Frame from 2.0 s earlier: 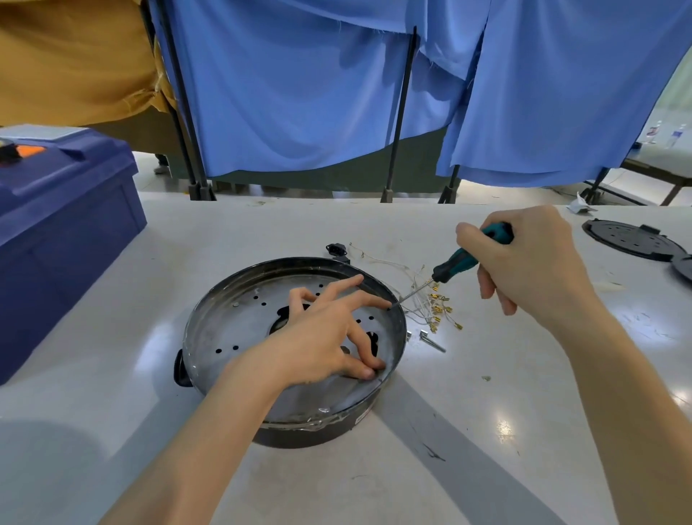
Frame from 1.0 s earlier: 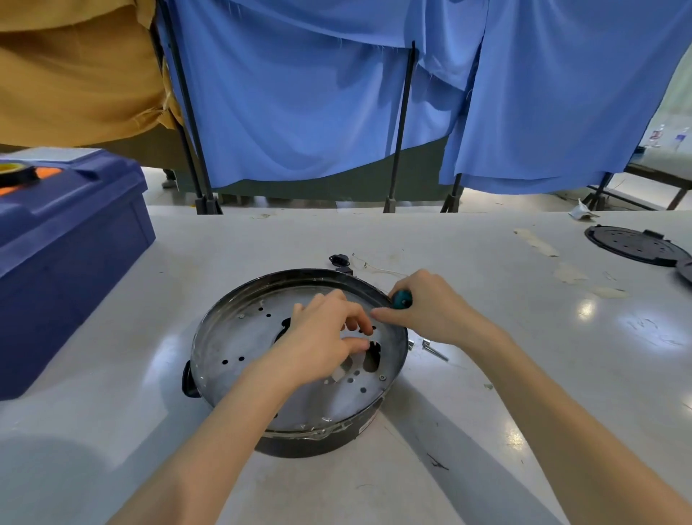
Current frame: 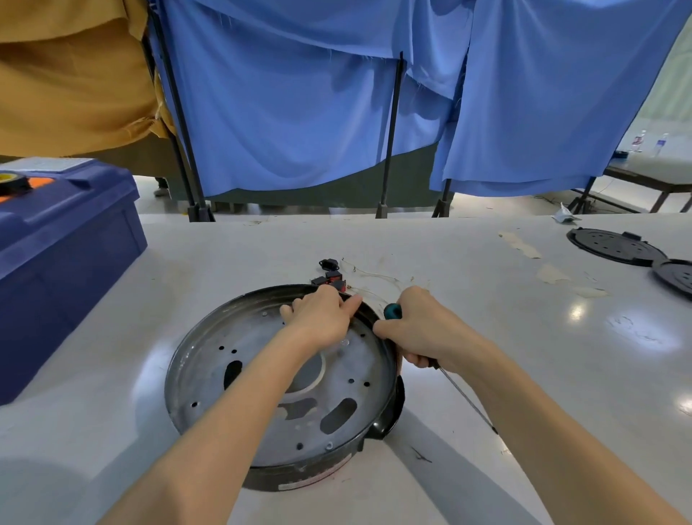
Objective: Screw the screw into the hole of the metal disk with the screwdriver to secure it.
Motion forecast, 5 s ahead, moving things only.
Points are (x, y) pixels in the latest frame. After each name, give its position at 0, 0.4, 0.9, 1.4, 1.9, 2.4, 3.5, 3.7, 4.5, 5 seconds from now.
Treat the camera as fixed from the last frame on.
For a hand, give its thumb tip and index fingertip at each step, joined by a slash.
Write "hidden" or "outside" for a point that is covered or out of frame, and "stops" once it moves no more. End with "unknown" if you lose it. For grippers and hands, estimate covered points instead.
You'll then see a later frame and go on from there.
teal-handled screwdriver: (434, 362) (446, 335) (423, 316) (421, 315) (450, 353) (436, 387) (414, 354) (416, 349) (405, 343) (397, 357)
perforated metal disk with black round housing: (283, 379) (270, 386) (260, 394) (265, 387) (268, 381) (263, 362) (271, 283) (269, 286) (270, 277) (288, 274)
left hand: (354, 289)/(343, 314) (378, 316)/(348, 320) (386, 367)/(366, 369) (387, 380)/(370, 373) (409, 406)/(356, 373) (382, 336)/(357, 337) (338, 303)/(340, 222) (323, 290)/(329, 212) (366, 305)/(335, 222) (340, 291)/(327, 211)
right hand: (385, 331)/(402, 333) (392, 303)/(398, 311) (418, 337)/(422, 332) (420, 327)/(424, 322) (399, 329)/(402, 334) (384, 380)/(381, 382) (362, 311)/(357, 310) (368, 307)/(368, 306) (376, 303)/(369, 292) (370, 321)/(372, 299)

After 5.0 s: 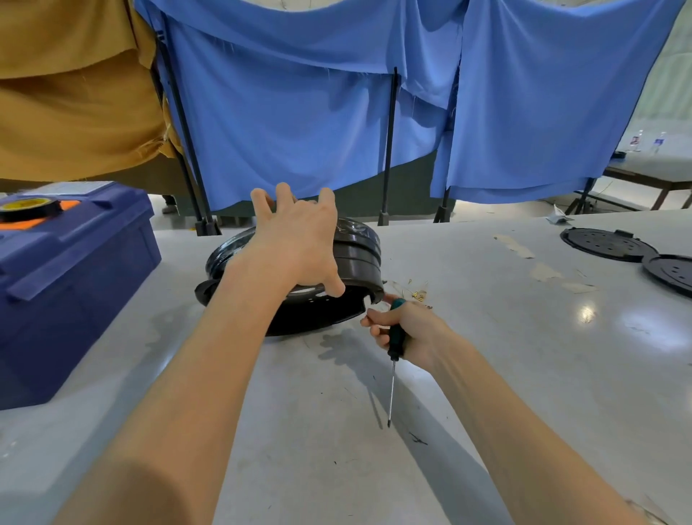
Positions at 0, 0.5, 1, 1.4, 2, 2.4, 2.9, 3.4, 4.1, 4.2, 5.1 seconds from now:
teal-handled screwdriver: (395, 352) (387, 336) (409, 339) (399, 336) (383, 326) (381, 324) (387, 318) (393, 314) (393, 297) (395, 299) (418, 258)
perforated metal disk with black round housing: (292, 276) (292, 281) (283, 282) (280, 283) (282, 282) (281, 283) (281, 283) (291, 286) (313, 289) (314, 289) (326, 279)
left hand: (339, 290)/(324, 220) (349, 293)/(349, 223) (351, 276)/(337, 229) (346, 273)/(328, 233) (351, 272)/(331, 233) (348, 272)/(333, 234) (353, 273)/(336, 232) (347, 257)/(325, 218) (370, 205)/(333, 213) (350, 194)/(334, 211) (345, 207)/(338, 223)
right hand: (368, 319)/(370, 300) (368, 306)/(366, 297) (391, 311)/(396, 302) (376, 305)/(378, 293) (362, 291)/(366, 281) (362, 286)/(369, 281) (365, 282)/(374, 276) (377, 277)/(378, 271) (379, 255)/(385, 239) (380, 258)/(387, 233) (385, 252)/(386, 222)

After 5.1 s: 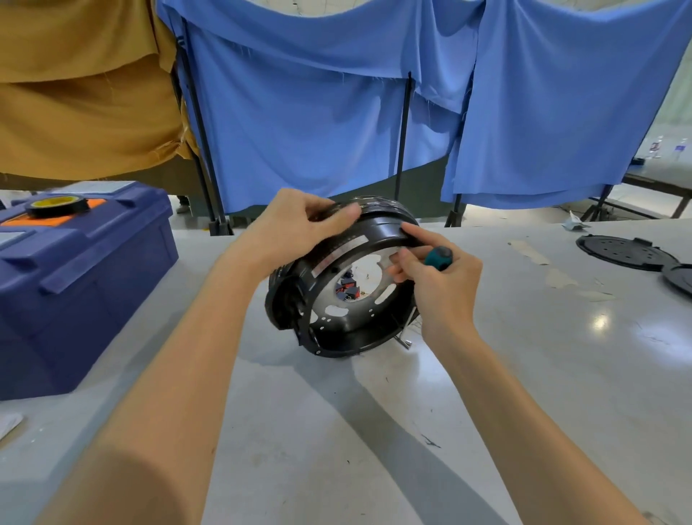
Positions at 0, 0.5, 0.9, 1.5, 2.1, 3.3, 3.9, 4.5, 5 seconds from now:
teal-handled screwdriver: (435, 261) (423, 293) (418, 300) (419, 260) (412, 263) (430, 258) (420, 267) (406, 367) (406, 385)
perforated metal disk with black round housing: (344, 279) (349, 278) (335, 289) (337, 290) (341, 291) (345, 290) (333, 280) (313, 291) (306, 311)
left hand: (364, 210)/(357, 225) (346, 286)/(327, 224) (348, 264)/(332, 202) (366, 262)/(344, 209) (362, 259)/(344, 219) (364, 260)/(352, 213) (352, 263)/(338, 199) (340, 298)/(341, 242) (328, 316)/(334, 274)
right hand: (402, 255)/(404, 225) (411, 251)/(415, 226) (405, 259)/(409, 236) (377, 246)/(382, 243) (378, 244)/(384, 240) (380, 243)/(392, 251) (381, 247)/(381, 254) (372, 315)/(370, 313) (373, 348)/(368, 349)

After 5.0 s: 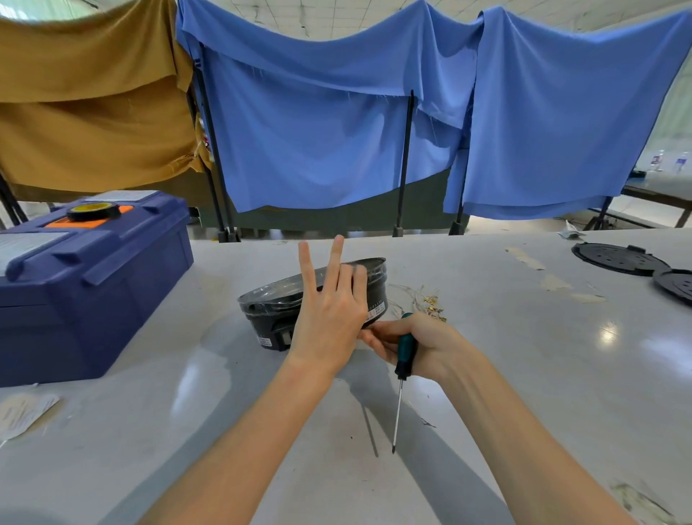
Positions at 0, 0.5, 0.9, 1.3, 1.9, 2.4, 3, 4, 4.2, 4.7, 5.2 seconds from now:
teal-handled screwdriver: (403, 368) (425, 388) (429, 393) (443, 397) (472, 358) (435, 315) (440, 313) (416, 289) (416, 289) (414, 291) (443, 305)
perforated metal disk with black round housing: (314, 303) (323, 320) (330, 324) (334, 330) (335, 334) stops
silver screw: hidden hidden hidden hidden hidden hidden hidden (378, 343) (382, 350) (385, 352) (388, 353)
left hand: (333, 308)/(339, 270) (391, 335)/(383, 303) (386, 349)/(381, 345) (390, 358)/(377, 365) (392, 366)/(373, 374) (401, 363)/(369, 382) (377, 336)/(381, 342) (377, 318)/(364, 324) (385, 320)/(372, 323) (390, 344)/(391, 341) (402, 354)/(398, 354)
right hand: (374, 337)/(369, 335) (392, 352)/(386, 357) (394, 363)/(386, 361) (401, 370)/(392, 375) (437, 326)/(439, 328) (429, 337)/(441, 324) (437, 327)/(445, 327) (391, 303)/(403, 306) (387, 304)/(402, 305) (386, 305)/(401, 306) (394, 276)/(409, 290)

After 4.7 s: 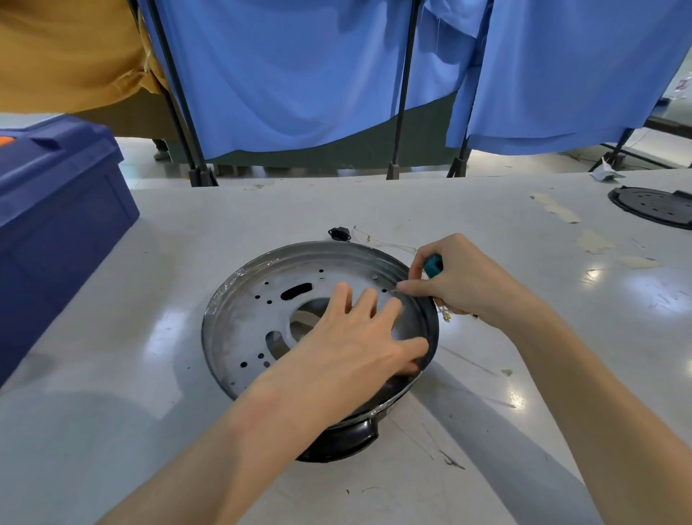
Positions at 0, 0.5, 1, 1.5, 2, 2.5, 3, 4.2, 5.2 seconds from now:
teal-handled screwdriver: (434, 266) (479, 291) (460, 289) (450, 297) (445, 303) (452, 279) (416, 292) (430, 298) (414, 303)
silver screw: (396, 365) (400, 366) (404, 368) (404, 369) (406, 371) (399, 380) stops
left hand: (402, 349)/(403, 345) (420, 368)/(415, 367) (415, 377)/(409, 368) (416, 376)/(409, 371) (418, 373)/(408, 366) (452, 351)/(438, 327) (432, 334)/(425, 317) (439, 329)/(449, 333) (416, 366)/(398, 360)
right hand: (394, 285)/(414, 286) (407, 248)/(429, 267) (479, 171)/(491, 230) (458, 189)/(471, 245) (435, 193)/(450, 259) (474, 183)/(437, 252) (410, 257)/(390, 227) (414, 274)/(411, 230) (400, 217)/(423, 244)

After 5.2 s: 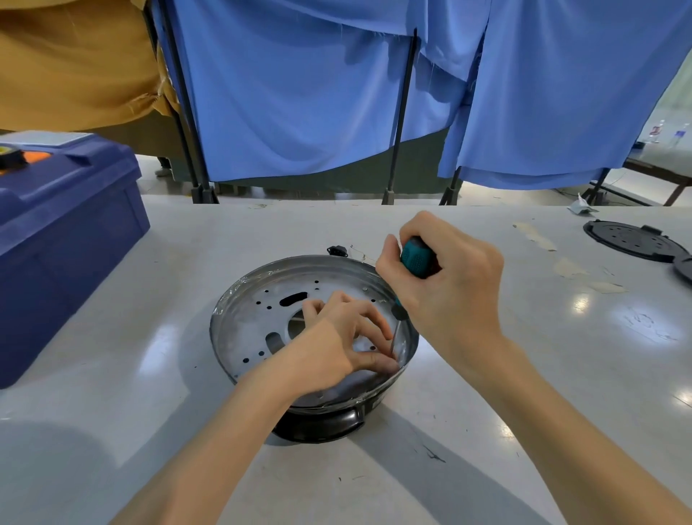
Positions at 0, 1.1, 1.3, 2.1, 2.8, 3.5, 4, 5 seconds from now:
perforated metal disk with black round housing: (314, 342) (314, 342) (314, 342) (314, 342) (314, 342) (346, 322) (310, 349) (310, 349)
left hand: (404, 366)/(388, 361) (418, 317)/(412, 306) (401, 313)/(416, 312) (412, 304)/(424, 318) (422, 320)/(421, 316) (379, 363)/(406, 322) (370, 366)/(380, 342) (378, 378)/(397, 349)
right hand: (392, 234)/(411, 257) (367, 239)/(388, 254) (382, 252)/(387, 248) (370, 251)/(388, 258) (377, 254)/(405, 269) (372, 246)/(413, 270) (377, 270)/(383, 266) (371, 272)/(422, 277)

